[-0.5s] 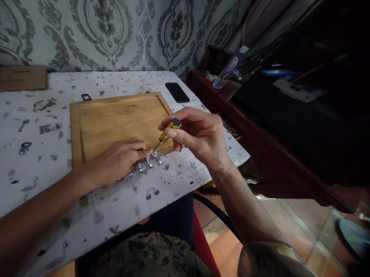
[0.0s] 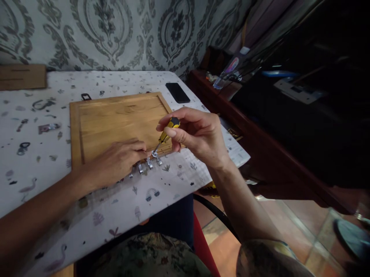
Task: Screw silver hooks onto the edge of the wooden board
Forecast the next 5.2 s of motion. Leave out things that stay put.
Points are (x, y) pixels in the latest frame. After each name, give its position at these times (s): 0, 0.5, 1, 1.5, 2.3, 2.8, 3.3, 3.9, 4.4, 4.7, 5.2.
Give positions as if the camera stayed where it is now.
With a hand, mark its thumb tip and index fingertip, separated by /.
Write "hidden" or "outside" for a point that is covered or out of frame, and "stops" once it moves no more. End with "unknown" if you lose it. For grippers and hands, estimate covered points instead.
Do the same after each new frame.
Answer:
yellow and black screwdriver: (164, 135) (163, 136) (163, 135) (163, 136) (190, 129) (185, 150) (180, 136) (172, 135) (167, 135) stops
left hand: (144, 157)/(150, 163) (144, 156)/(148, 163) (139, 155)/(152, 160) (140, 156)/(151, 162) (136, 155)/(150, 162) (137, 155)/(151, 160) (142, 156)/(150, 163) (137, 154)/(147, 164) (140, 154)/(149, 162) (138, 154)/(151, 159) (56, 130)/(78, 131)
right hand: (160, 132)/(162, 125) (155, 133)/(166, 129) (150, 125)/(174, 126) (153, 131)/(173, 128) (194, 107)/(194, 117) (188, 130)/(179, 139) (194, 121)/(186, 127) (177, 120)/(174, 129) (169, 120)/(167, 126) (167, 118)/(167, 124) (166, 115)/(170, 125)

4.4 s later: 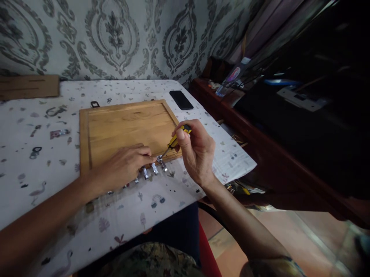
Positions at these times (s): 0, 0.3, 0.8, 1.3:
left hand: (146, 160)/(155, 168) (144, 160)/(156, 165) (67, 136)/(87, 137) (42, 126)/(38, 119)

